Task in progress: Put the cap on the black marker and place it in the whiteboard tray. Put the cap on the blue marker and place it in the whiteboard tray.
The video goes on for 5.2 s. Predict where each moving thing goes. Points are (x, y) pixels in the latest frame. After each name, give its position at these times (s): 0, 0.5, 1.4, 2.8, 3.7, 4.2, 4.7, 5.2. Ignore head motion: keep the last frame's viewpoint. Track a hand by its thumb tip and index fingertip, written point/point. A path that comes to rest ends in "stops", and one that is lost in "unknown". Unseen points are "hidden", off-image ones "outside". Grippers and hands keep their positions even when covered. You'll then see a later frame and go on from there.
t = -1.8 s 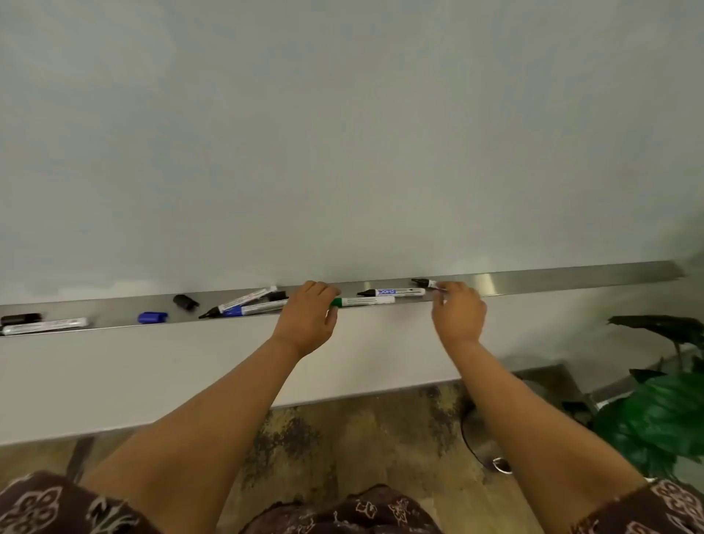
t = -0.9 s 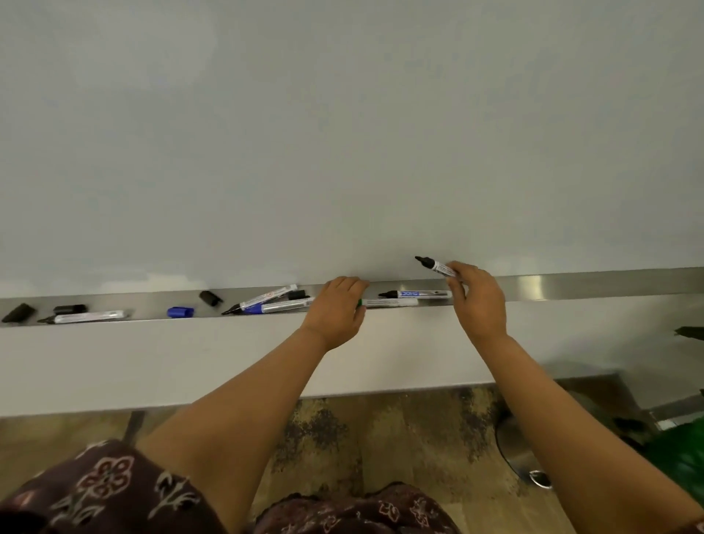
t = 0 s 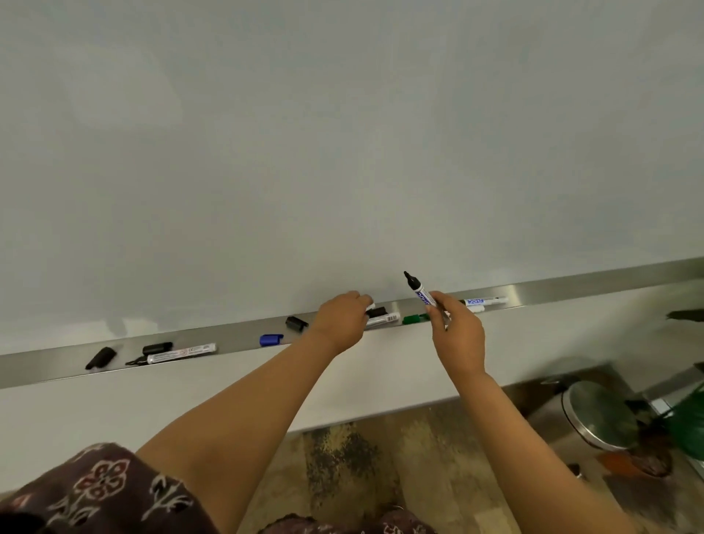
black marker: (426, 297) (444, 283) (430, 289) (417, 294) (426, 306) stops
black marker: (480, 302) (480, 302) (480, 302) (480, 302) (482, 297) (420, 292) (356, 300) (351, 303)
black marker cap: (376, 312) (384, 313) (380, 292) (397, 293) (396, 312) stops
black marker cap: (297, 324) (297, 324) (297, 324) (297, 324) (299, 321) (303, 318) (309, 309) (321, 310)
left hand: (363, 313)/(368, 302) (368, 311)/(371, 311) (374, 293)/(375, 287) (360, 299)/(356, 307) (288, 320)/(301, 314) (304, 323)/(305, 314) (312, 316)/(314, 302) (319, 315)/(320, 302)
right hand: (431, 304)/(428, 293) (443, 290)/(440, 280) (435, 294)/(423, 284) (416, 299)/(412, 294) (503, 303)/(488, 301) (413, 308)/(408, 297) (351, 305)/(344, 300) (334, 311)/(336, 304)

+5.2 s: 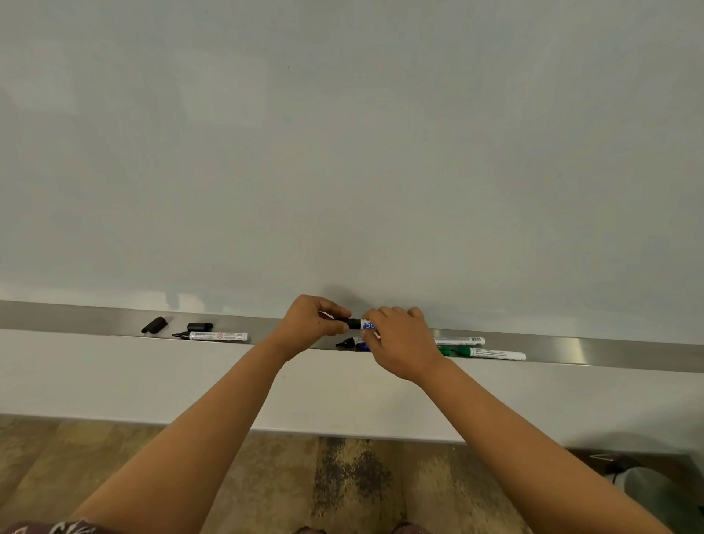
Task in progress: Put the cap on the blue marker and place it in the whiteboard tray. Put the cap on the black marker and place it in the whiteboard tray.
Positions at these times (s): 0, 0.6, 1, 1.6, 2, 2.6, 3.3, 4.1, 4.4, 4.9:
black marker: (371, 325) (398, 323) (412, 330) (362, 323) (358, 330) (374, 335) stops
black marker: (356, 341) (356, 341) (356, 341) (356, 341) (356, 341) (359, 341) (329, 319) (239, 332) (234, 324) (227, 316)
black marker cap: (349, 323) (365, 327) (386, 326) (341, 324) (340, 332) stops
black marker cap: (200, 327) (200, 327) (200, 327) (200, 327) (200, 327) (200, 327) (200, 327) (197, 321) (193, 314) (188, 307)
left hand: (345, 327)/(348, 315) (365, 306)/(365, 312) (318, 310)/(322, 315) (288, 342)/(303, 328) (293, 341)/(303, 327) (299, 340)/(305, 324) (240, 319)/(248, 308) (196, 322)/(192, 322) (196, 317)/(198, 316) (203, 316)/(210, 304)
right hand: (360, 327)/(364, 320) (341, 328)/(387, 342) (365, 322)/(402, 345) (382, 335)/(363, 320) (389, 355)/(371, 350) (364, 352)/(373, 353) (323, 322)/(321, 319) (234, 333)/(238, 327) (239, 325)/(243, 318) (245, 320)/(244, 311)

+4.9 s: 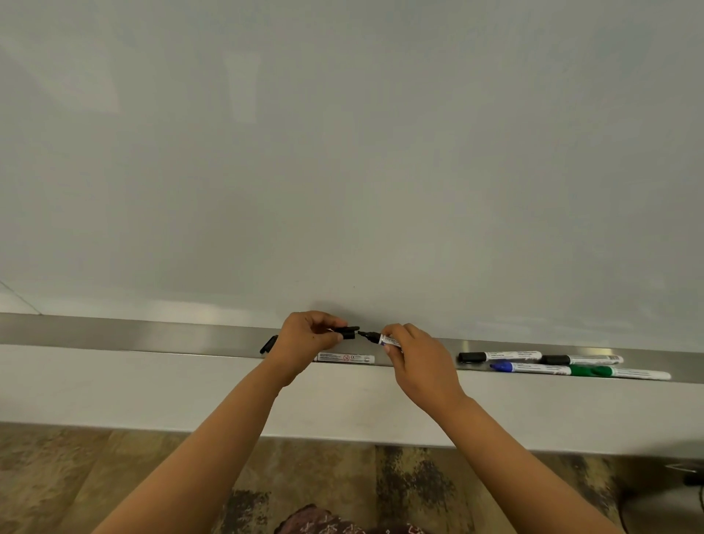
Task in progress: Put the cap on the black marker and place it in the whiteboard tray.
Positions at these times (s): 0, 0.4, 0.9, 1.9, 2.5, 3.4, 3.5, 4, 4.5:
black marker: (389, 341) (403, 338) (423, 343) (431, 352) (448, 359) stops
black marker: (338, 358) (338, 358) (338, 358) (338, 358) (332, 358) (380, 320) (384, 318) (410, 315) (432, 319)
black marker cap: (345, 331) (371, 335) (392, 345) stops
black marker cap: (268, 345) (268, 345) (268, 345) (276, 340) (283, 336) (313, 326) (322, 322) (352, 312) (362, 316)
left hand: (339, 337)/(344, 324) (361, 337)/(363, 327) (359, 325)/(362, 329) (268, 337)/(268, 337) (277, 338)/(282, 336) (315, 327)/(313, 316) (322, 323)/(322, 314) (351, 319)/(358, 306) (360, 323)/(365, 315)
right hand: (386, 342)/(380, 331) (360, 347)/(380, 343) (370, 343)/(405, 361) (412, 352)/(393, 343) (353, 348)/(349, 354) (391, 330)/(385, 323) (396, 327)/(389, 320) (416, 312)/(414, 312) (437, 318)/(433, 317)

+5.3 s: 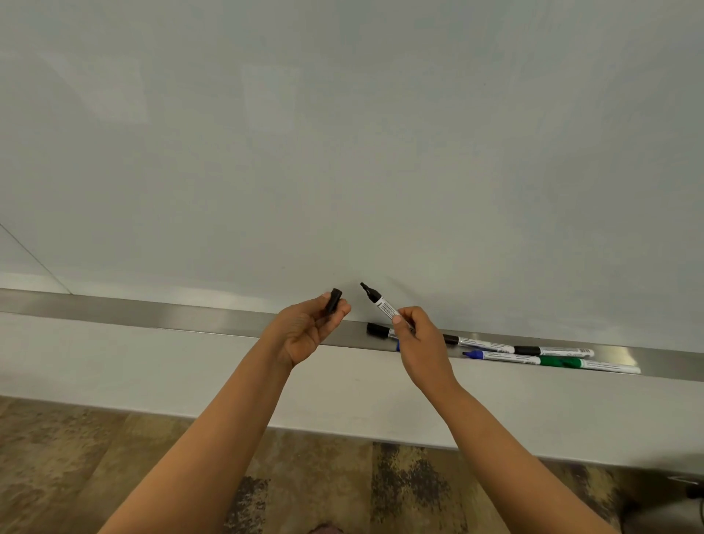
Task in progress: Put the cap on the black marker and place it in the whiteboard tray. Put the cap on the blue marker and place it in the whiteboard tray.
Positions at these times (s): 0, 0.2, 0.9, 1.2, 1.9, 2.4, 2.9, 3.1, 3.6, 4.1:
black marker: (388, 309) (385, 310) (374, 310) (371, 306) (398, 310) (356, 312) (335, 328) (330, 328) (339, 339) (339, 339)
black marker cap: (333, 301) (332, 297) (333, 293) (340, 297) (368, 315) (332, 308) (312, 323) (307, 325) (305, 331) (302, 336)
left hand: (330, 296)/(339, 299) (327, 296)/(329, 293) (333, 296)/(335, 293) (339, 299)/(338, 294) (366, 317)/(366, 317) (326, 311)/(332, 306) (306, 325)/(308, 318) (302, 328)/(305, 321) (328, 315)/(336, 309) (398, 333)/(400, 333)
right hand: (396, 314)/(393, 320) (392, 314)/(389, 320) (381, 312)/(380, 314) (377, 306)/(376, 306) (349, 314)/(388, 329) (374, 319)/(373, 315) (368, 336)/(356, 328) (367, 336)/(355, 330) (374, 320)/(364, 310) (497, 328)/(488, 321)

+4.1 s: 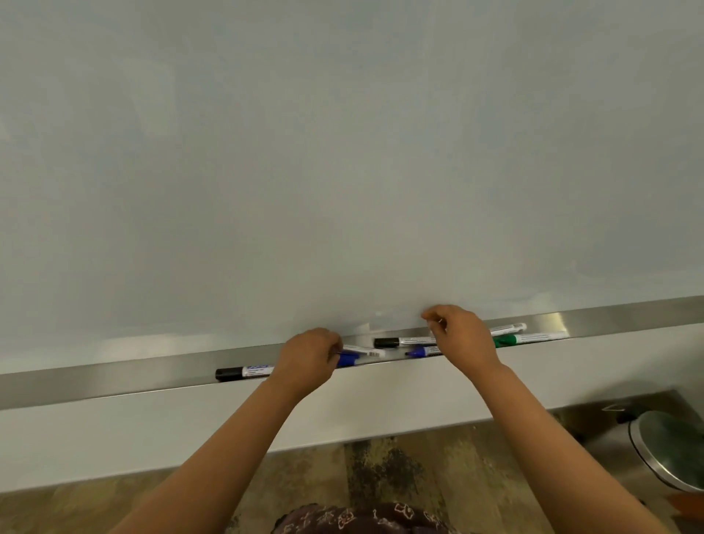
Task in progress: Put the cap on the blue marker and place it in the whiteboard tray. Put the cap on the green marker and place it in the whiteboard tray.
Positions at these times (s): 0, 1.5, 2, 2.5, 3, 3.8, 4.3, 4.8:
blue marker: (430, 350) (449, 351) (457, 316) (450, 335) (460, 342) (436, 340) (430, 350) (436, 353)
blue marker cap: (347, 359) (381, 344) (399, 328) (401, 336) (434, 344) (410, 343) (402, 352) (405, 356)
left hand: (337, 348)/(340, 347) (376, 350)/(375, 340) (388, 334)/(391, 320) (388, 339)/(392, 323) (415, 345)/(416, 340) (393, 345)/(393, 339) (383, 353)/(378, 342) (389, 343)/(388, 338)
right hand: (436, 322)/(427, 316) (440, 348)/(436, 341) (446, 315)/(438, 314) (438, 332)/(431, 328) (410, 355)/(439, 346) (421, 344)/(420, 336) (437, 347)/(421, 338) (468, 344)/(444, 335)

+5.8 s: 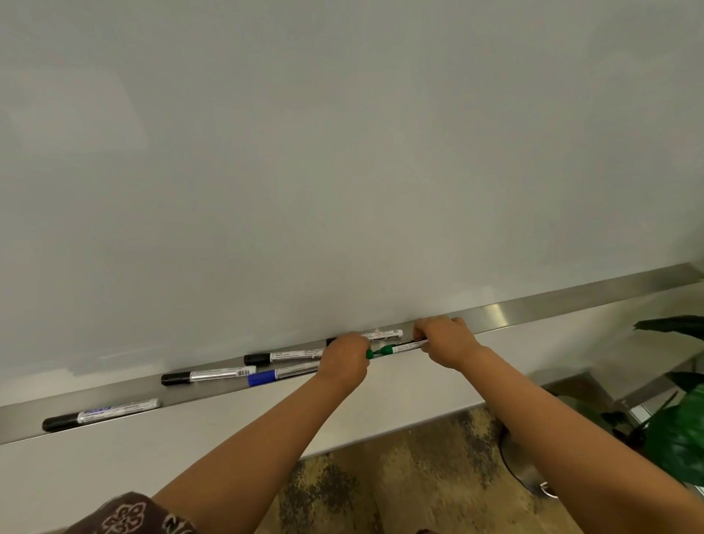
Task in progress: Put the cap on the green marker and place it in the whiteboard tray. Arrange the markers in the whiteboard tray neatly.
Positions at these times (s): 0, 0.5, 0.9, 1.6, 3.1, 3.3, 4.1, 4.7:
black marker: (374, 336) (374, 336) (374, 336) (374, 336) (374, 336) (374, 336) (359, 341) (203, 372)
green marker: (407, 347) (394, 304) (356, 311) (332, 326) (426, 329) (426, 329) (436, 331) (436, 331)
black marker cap: (331, 341) (331, 341) (331, 341) (331, 341) (331, 341) (331, 341) (336, 342) (177, 369)
green marker cap: (371, 355) (336, 313) (304, 317) (307, 334) (404, 328) (405, 329) (395, 335) (385, 340)
left hand: (363, 353)/(364, 351) (334, 318)/(338, 311) (304, 321)/(309, 311) (303, 328)/(310, 331) (306, 355)/(310, 351) (306, 352)/(309, 350) (269, 372)/(275, 371) (134, 401)/(144, 396)
right hand: (427, 340)/(418, 336) (411, 306)/(405, 304) (378, 311)/(371, 308) (287, 344)/(338, 339) (442, 330)/(429, 328) (440, 329)/(430, 328) (377, 336)/(368, 335) (232, 362)/(222, 354)

